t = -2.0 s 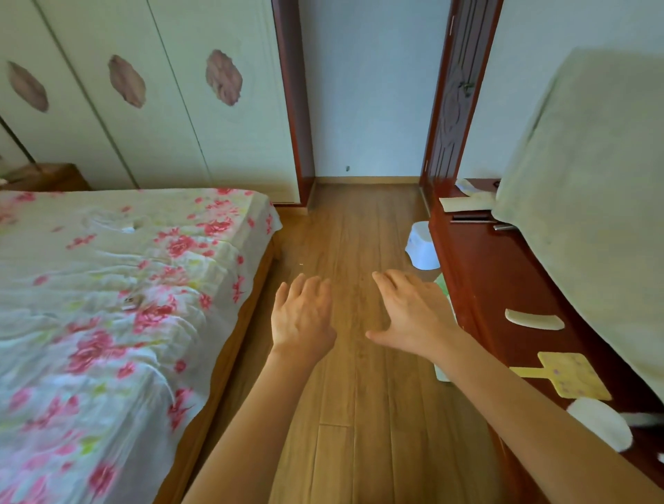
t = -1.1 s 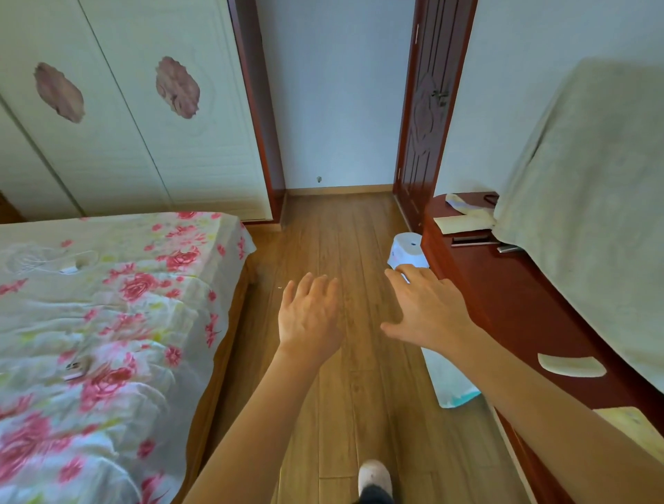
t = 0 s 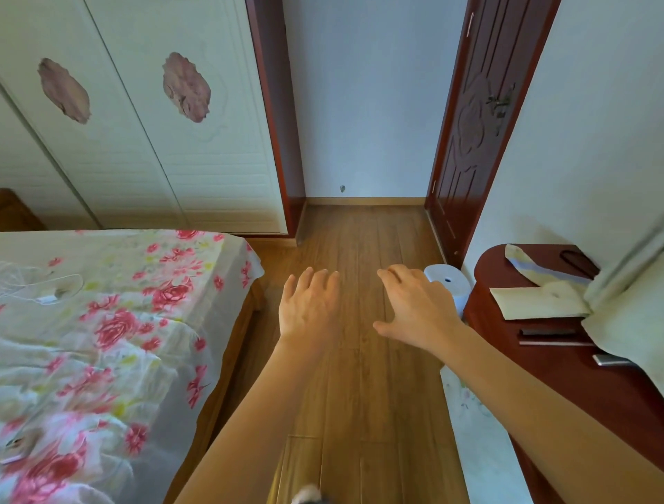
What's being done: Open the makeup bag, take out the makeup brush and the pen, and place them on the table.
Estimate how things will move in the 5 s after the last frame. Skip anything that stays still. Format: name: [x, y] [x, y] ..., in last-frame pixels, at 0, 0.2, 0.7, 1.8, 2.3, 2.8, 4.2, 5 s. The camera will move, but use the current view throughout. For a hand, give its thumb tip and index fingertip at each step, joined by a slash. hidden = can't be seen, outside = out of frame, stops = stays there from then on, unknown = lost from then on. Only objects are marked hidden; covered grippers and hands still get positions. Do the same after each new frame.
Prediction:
cream makeup pouch: [537, 302] [537, 302] [537, 302] [537, 302] [537, 302] [537, 302] [532, 285] [543, 252]
left hand: [344, 308]/[340, 262] [348, 287]/[344, 243] [362, 223]/[368, 191] [515, 243]/[553, 222] [561, 267]/[604, 244] [550, 264]/[585, 254] [560, 280]/[566, 282] [606, 226]/[609, 228]
right hand: [364, 316]/[373, 263] [366, 291]/[374, 245] [371, 224]/[388, 195] [532, 248]/[588, 233] [567, 273]/[638, 264] [573, 275]/[612, 276] [517, 291]/[564, 303] [570, 254]/[595, 252]

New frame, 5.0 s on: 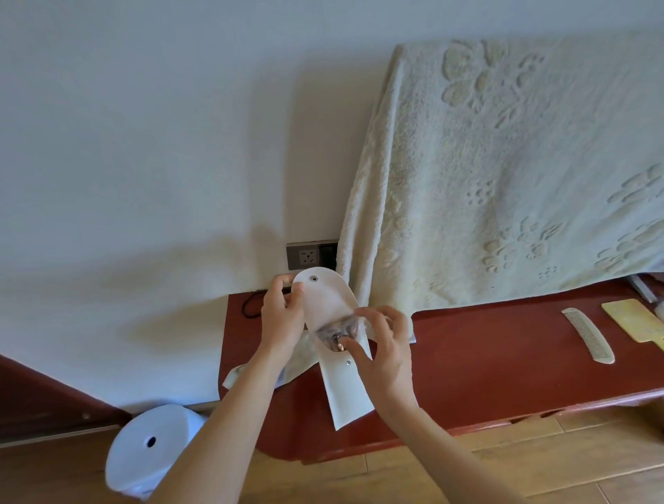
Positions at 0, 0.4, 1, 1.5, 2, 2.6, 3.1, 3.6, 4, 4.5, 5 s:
cream makeup pouch: [343, 374] [350, 376] [351, 375] [351, 364] [352, 357] [354, 361] [354, 361] [339, 380] [359, 383] [381, 378] [387, 377]
makeup brush in clear sleeve: hidden hidden hidden hidden hidden [365, 319] [392, 295] [429, 351] [430, 359] [431, 362] [441, 359]
left hand: [296, 282]/[301, 280] [303, 283]/[304, 275] [324, 303]/[322, 280] [352, 305]/[364, 287] [352, 297]/[351, 315] [361, 346]/[354, 324] [358, 346]/[356, 334] [339, 359]/[340, 350] [359, 360]/[358, 351] [384, 355]/[382, 344] [393, 352]/[391, 343]
right hand: [343, 338]/[352, 313] [343, 334]/[340, 338] [348, 322]/[346, 324] [360, 327]/[351, 335] [354, 336]/[356, 336] [362, 306]/[365, 306] [403, 248]/[414, 241] [443, 296]/[446, 295] [441, 320]/[443, 318] [434, 312]/[433, 305] [397, 336]/[395, 321]

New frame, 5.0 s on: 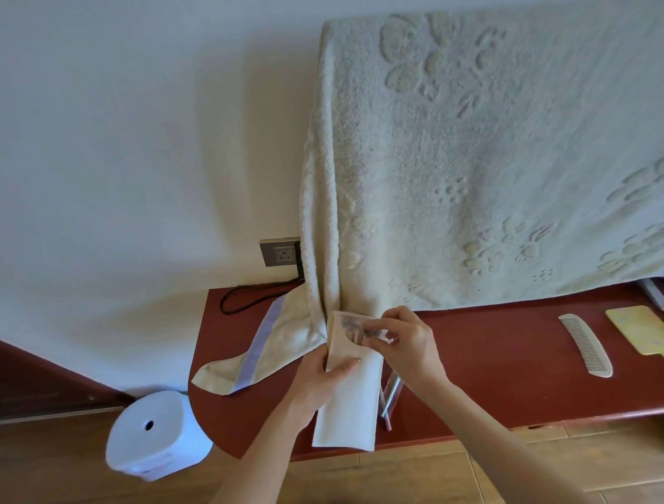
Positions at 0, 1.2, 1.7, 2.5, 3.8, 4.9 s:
cream makeup pouch: [350, 385] [334, 393] [343, 389] [357, 383] [311, 398] [313, 400]
makeup brush in clear sleeve: hidden [420, 320] [432, 358] [432, 358] [393, 367] [393, 367]
dark makeup pen: [352, 404] [352, 404] hidden hidden [343, 366] [350, 364]
left hand: [359, 358]/[359, 348] [341, 368]/[341, 361] [348, 365]/[350, 355] [357, 358]/[356, 345] [298, 377]/[281, 354] [349, 382]/[345, 371]
right hand: [364, 342]/[362, 326] [455, 282]/[454, 287] [448, 323]/[450, 326] [404, 327]/[409, 322] [339, 369]/[347, 359] [364, 363]/[360, 357]

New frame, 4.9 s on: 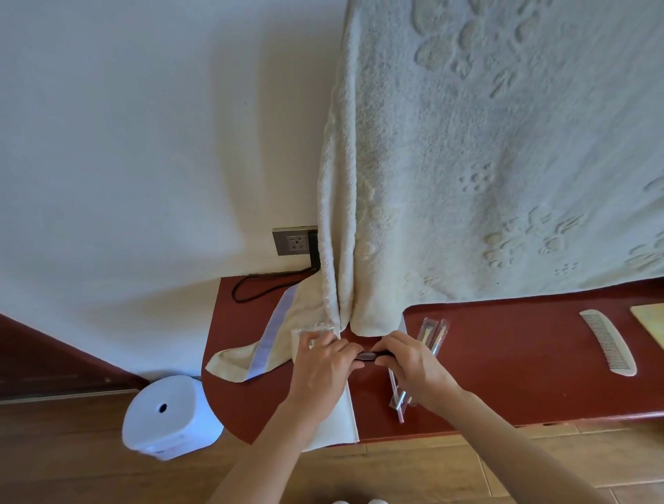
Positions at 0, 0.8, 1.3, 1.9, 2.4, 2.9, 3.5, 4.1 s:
dark makeup pen: [366, 356] [361, 344] [302, 331] [336, 338] [405, 354] [453, 353] [446, 356] [445, 347]
dark pen cap: [386, 355] [387, 344] [443, 325] [415, 333] [418, 348] [464, 346] [457, 343] [459, 341]
thin white makeup pencil: [395, 393] [395, 393] [395, 393] [395, 393] [395, 393] [395, 393] [403, 366] [409, 347]
left hand: [362, 373]/[358, 362] [350, 353]/[337, 353] [279, 331]/[275, 341] [320, 346]/[324, 342] [406, 372]/[404, 385] [437, 362]/[432, 350] [402, 360]/[390, 349] [382, 358]/[381, 348]
right hand: [377, 355]/[373, 349] [375, 348]/[372, 350] [446, 334]/[433, 328] [412, 340]/[408, 338] [409, 353]/[404, 353] [450, 345]/[456, 346] [452, 339]/[466, 342] [452, 334]/[464, 333]

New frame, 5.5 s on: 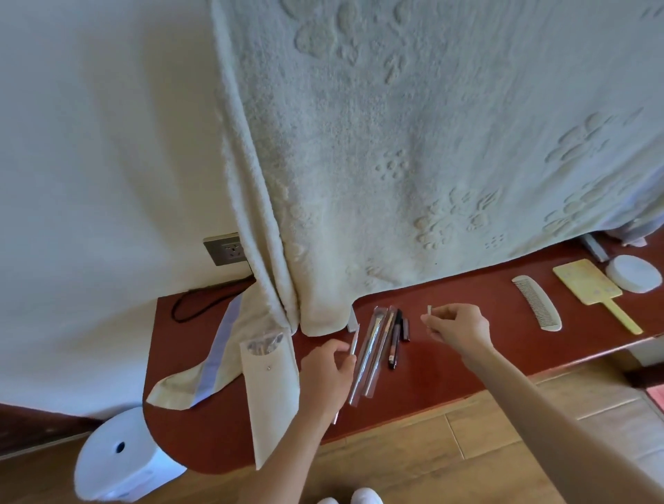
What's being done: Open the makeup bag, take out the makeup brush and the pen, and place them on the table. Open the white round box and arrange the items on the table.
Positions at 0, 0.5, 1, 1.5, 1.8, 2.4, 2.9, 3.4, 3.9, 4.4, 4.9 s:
thin white makeup pencil: [347, 372] [388, 348] [431, 328] [418, 330] [415, 357] stops
small clear pencil cap: [430, 312] [428, 317] [434, 319] [425, 322] [421, 323] hidden hidden hidden hidden hidden hidden
left hand: [352, 349]/[350, 341] [391, 325]/[388, 321] [429, 325]/[423, 325] [429, 344]/[420, 332] [397, 337]/[393, 326] [398, 344]/[396, 317] [479, 313]/[485, 279] outside outside outside outside
right hand: [423, 315]/[429, 320] [423, 320]/[433, 322] [431, 323]/[437, 325] [425, 320]/[434, 323] [420, 307]/[428, 309] [405, 317]/[402, 304] [508, 280]/[531, 256] outside outside outside outside

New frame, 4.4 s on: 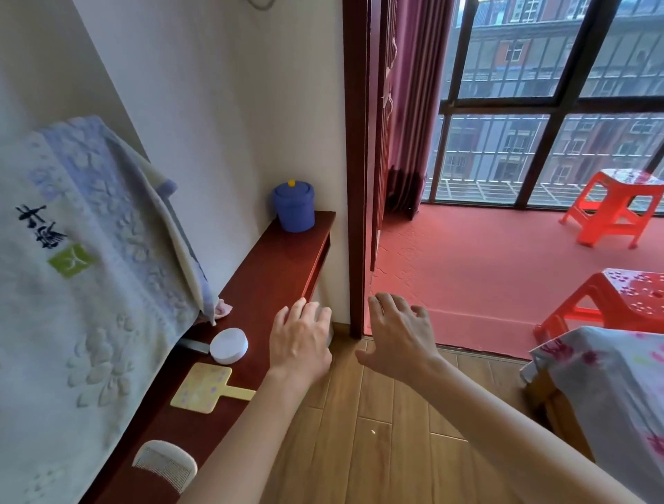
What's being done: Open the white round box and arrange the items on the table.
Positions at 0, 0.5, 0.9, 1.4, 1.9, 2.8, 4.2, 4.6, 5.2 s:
white round box lid: [228, 344] [228, 344] [228, 344] [228, 344] [228, 344] [228, 344] [225, 315] [231, 315] [243, 319]
left hand: [325, 334]/[329, 295] [342, 296]/[345, 266] [348, 257]/[352, 231] [340, 222]/[342, 200] [266, 230]/[256, 212] [214, 334]/[183, 329] [247, 340]/[204, 332] [250, 346]/[202, 339] [251, 342]/[215, 344]
right hand: [350, 345]/[368, 293] [356, 307]/[372, 266] [358, 269]/[373, 237] [345, 228]/[357, 200] [276, 230]/[272, 207] [226, 325]/[193, 306] [220, 316]/[222, 324] [214, 306]/[223, 318] [230, 303]/[244, 314]

